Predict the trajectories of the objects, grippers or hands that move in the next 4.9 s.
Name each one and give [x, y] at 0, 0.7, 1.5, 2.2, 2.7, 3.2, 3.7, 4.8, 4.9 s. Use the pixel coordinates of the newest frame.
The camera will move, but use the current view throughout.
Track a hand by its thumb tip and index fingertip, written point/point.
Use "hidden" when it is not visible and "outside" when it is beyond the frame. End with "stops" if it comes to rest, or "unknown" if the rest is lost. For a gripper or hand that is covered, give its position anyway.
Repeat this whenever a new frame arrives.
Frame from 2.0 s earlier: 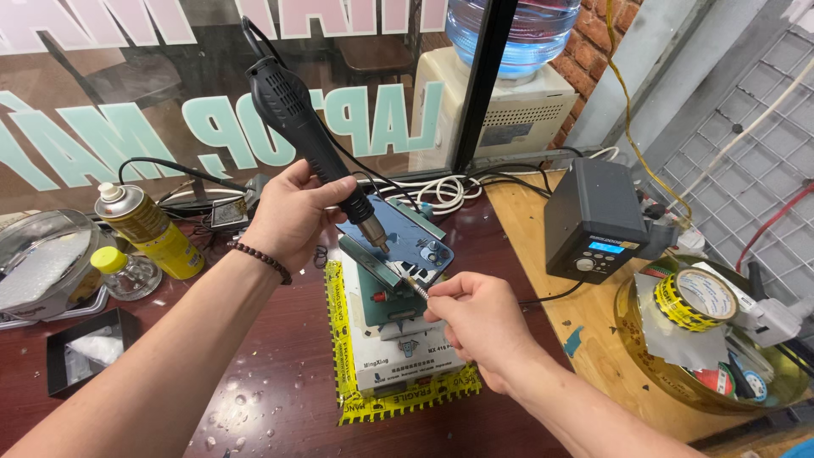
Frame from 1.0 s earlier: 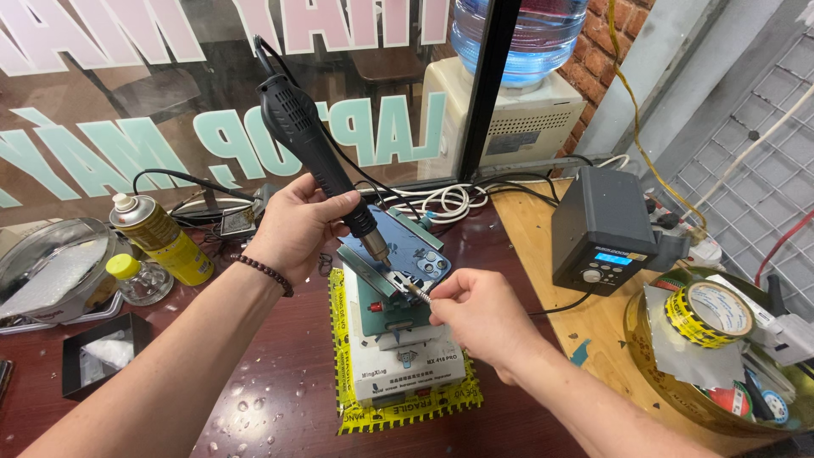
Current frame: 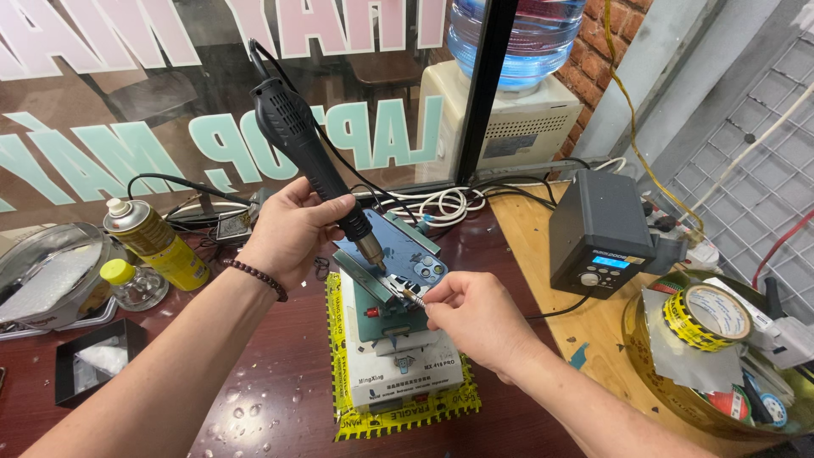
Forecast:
black hot air gun: [309, 155] [307, 155] [293, 156] stops
metal scraper knife: [420, 302] [414, 298] [417, 299] [407, 299] [422, 291] [412, 298] [424, 290] [399, 295] [403, 294]
left hand: [349, 200]/[343, 192] [346, 200]/[342, 189] [335, 199]/[330, 192] stops
right hand: [427, 309]/[424, 308] [423, 307]/[422, 304] [428, 310]/[426, 304] [417, 306]/[416, 304] [432, 298]/[428, 296] [419, 302]/[418, 299] [428, 286]/[426, 290] [408, 298]/[411, 297] [405, 293]/[406, 293]

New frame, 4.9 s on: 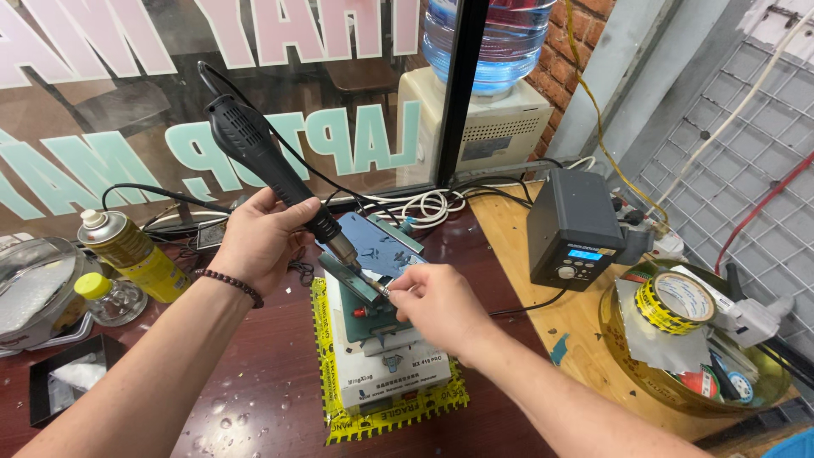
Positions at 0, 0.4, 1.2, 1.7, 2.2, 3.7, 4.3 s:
black hot air gun: [271, 164] [261, 169] [285, 163] [294, 163] [281, 166] [264, 166] [255, 166]
metal scraper knife: [388, 295] [417, 286] [403, 303] [406, 299] [401, 299] [413, 302] [394, 297]
left hand: [314, 201]/[310, 197] [303, 204]/[300, 200] [327, 201]/[321, 193] [333, 201]/[330, 192] [323, 203]/[316, 198] [308, 203]/[304, 199] [301, 202]/[295, 199]
right hand: [390, 294]/[391, 293] [418, 279]/[416, 284] [413, 316]/[415, 315] [411, 305]/[409, 308] [410, 312]/[404, 307] [426, 317]/[417, 304] [407, 303]/[397, 296]

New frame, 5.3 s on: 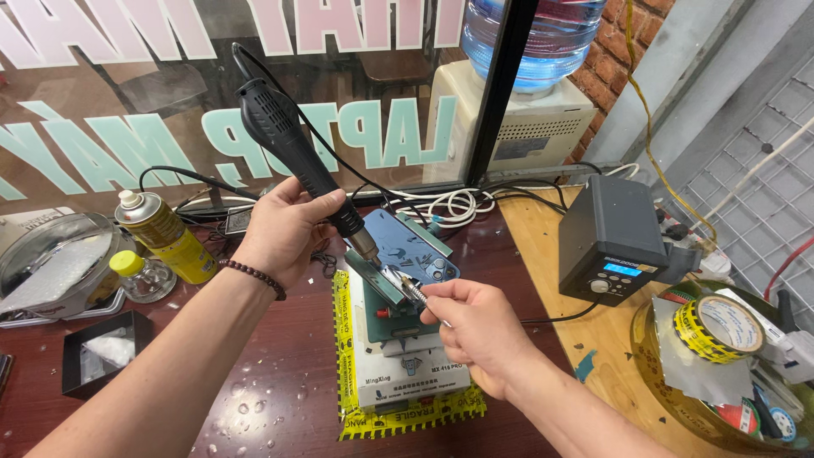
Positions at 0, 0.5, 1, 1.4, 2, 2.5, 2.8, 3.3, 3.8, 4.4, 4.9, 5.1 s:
black hot air gun: [298, 155] [297, 152] [295, 154] [298, 152] [301, 148] [297, 150] [289, 149] [241, 187] [292, 142] [293, 144] [259, 156] [288, 140]
metal scraper knife: [422, 299] [420, 300] [418, 298] [417, 298] [415, 297] [415, 296] [421, 275] [423, 293] [416, 292] [423, 266] [410, 291] [406, 292]
left hand: [337, 194]/[334, 188] [337, 191]/[332, 186] [336, 193]/[330, 188] [338, 193]/[333, 185] [342, 190]/[338, 180] [337, 191]/[333, 183] [331, 191]/[326, 182] [277, 221]/[274, 216] [330, 182]/[327, 170] [332, 186]/[328, 175] [298, 196]/[294, 186] [325, 185]/[323, 174]
right hand: [434, 303]/[425, 295] [430, 307]/[426, 300] [428, 307]/[422, 301] [424, 306]/[421, 303] [421, 302]/[419, 295] [422, 301]/[420, 294] [424, 276]/[419, 278] [432, 299]/[431, 294] [422, 296]/[421, 292] [429, 274]/[425, 275] [416, 296]/[418, 297] [410, 293]/[414, 295]

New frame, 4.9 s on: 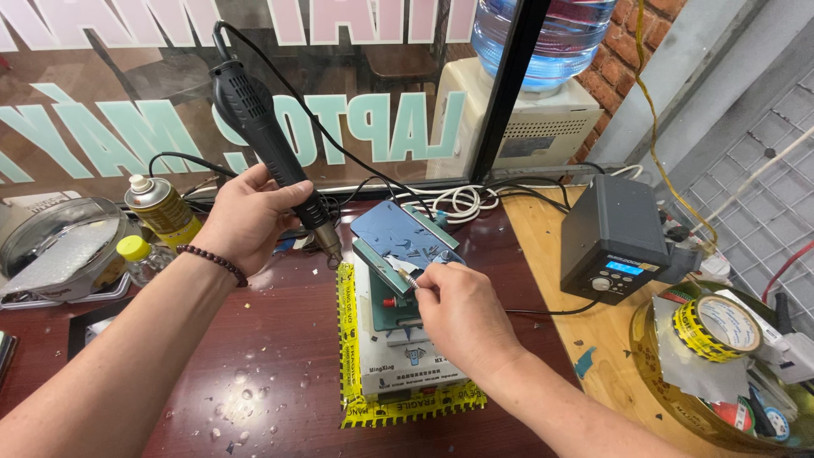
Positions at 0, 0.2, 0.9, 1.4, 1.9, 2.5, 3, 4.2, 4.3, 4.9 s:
black hot air gun: [268, 145] [298, 131] [275, 140] [279, 174] [272, 177] [280, 184] [289, 188] [323, 169] [324, 164] [334, 146]
metal scraper knife: [415, 284] [411, 284] [447, 270] [512, 265] [493, 283] [479, 214] [424, 190] [479, 285] [480, 286] [494, 282]
green phone clamp fixture: [393, 284] [393, 284] [393, 284] [393, 284] [393, 284] [406, 285] [415, 287] [406, 286] stops
left hand: [306, 186]/[302, 176] [333, 176]/[331, 166] [308, 176]/[306, 169] [306, 210]/[307, 203] [305, 213]/[305, 207] [313, 222]/[312, 216] [322, 224]/[318, 221] [353, 200]/[354, 197] [354, 196]/[353, 191] [370, 174]/[367, 170]
right hand: [420, 288]/[422, 289] [415, 285]/[418, 288] [455, 278]/[455, 273] [484, 280]/[492, 288] [470, 298]/[474, 305] [462, 230]/[464, 243] [414, 212]/[421, 217] [449, 300]/[456, 312] [453, 301]/[461, 314] [485, 277]/[477, 274]

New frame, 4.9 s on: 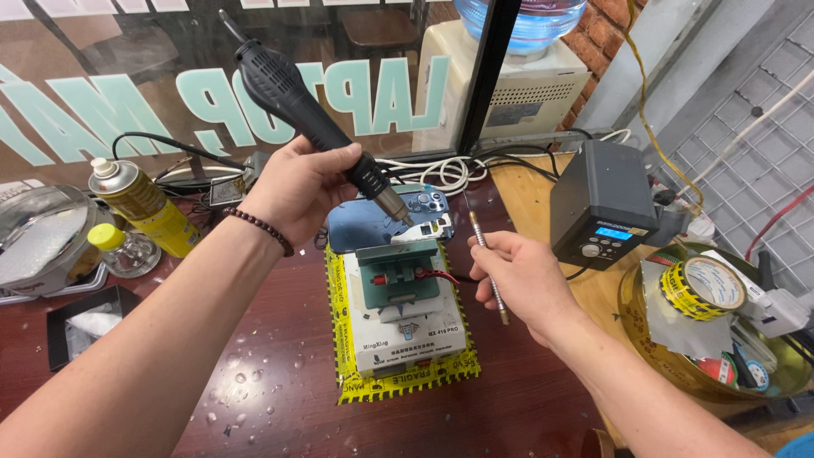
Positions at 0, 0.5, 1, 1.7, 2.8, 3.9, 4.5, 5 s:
black hot air gun: [313, 120] [311, 129] [305, 120] [385, 168] [351, 169] [379, 165] [315, 134] [328, 105]
metal scraper knife: [485, 254] [478, 230] [468, 210] [439, 209] [413, 209] [430, 225] [460, 252] [457, 269]
left hand: [353, 148]/[349, 145] [349, 150]/[345, 156] [345, 143]/[343, 148] [407, 199]/[417, 191] [375, 195]/[377, 190] [398, 202]/[402, 194] [339, 163]/[341, 162] [356, 135]/[355, 133]
right hand: [476, 250]/[467, 248] [478, 244]/[466, 232] [479, 231]/[468, 213] [447, 206]/[441, 206] [641, 103]/[600, 120] [435, 180]/[430, 196] [471, 261]/[462, 254] [457, 281]/[455, 263]

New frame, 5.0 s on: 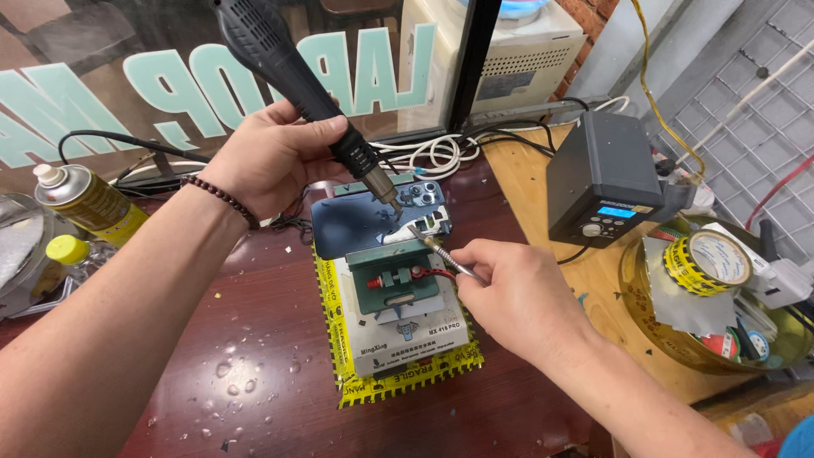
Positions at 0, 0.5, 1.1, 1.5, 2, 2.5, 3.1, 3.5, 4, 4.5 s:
black hot air gun: [303, 89] [326, 92] [325, 100] [327, 94] [319, 88] [311, 90] [309, 86] [309, 86] [311, 89] [331, 86]
metal scraper knife: [455, 262] [450, 262] [445, 255] [446, 250] [425, 239] [428, 244] [431, 242] [435, 242] [450, 251] [464, 240]
left hand: [336, 122]/[336, 119] [362, 128]/[360, 123] [354, 124]/[350, 121] [354, 120]/[351, 112] [357, 128]/[352, 115] [353, 131]/[351, 121] [349, 128]/[348, 122] [351, 130]/[348, 123] [353, 131]/[352, 124] [373, 121]/[371, 118]
right hand: [456, 275]/[453, 255] [462, 275]/[460, 273] [457, 271]/[446, 248] [454, 259]/[444, 238] [438, 249]/[425, 234] [442, 261]/[433, 242] [451, 259]/[438, 242] [445, 256]/[434, 237] [454, 252]/[439, 238] [472, 254]/[466, 241]

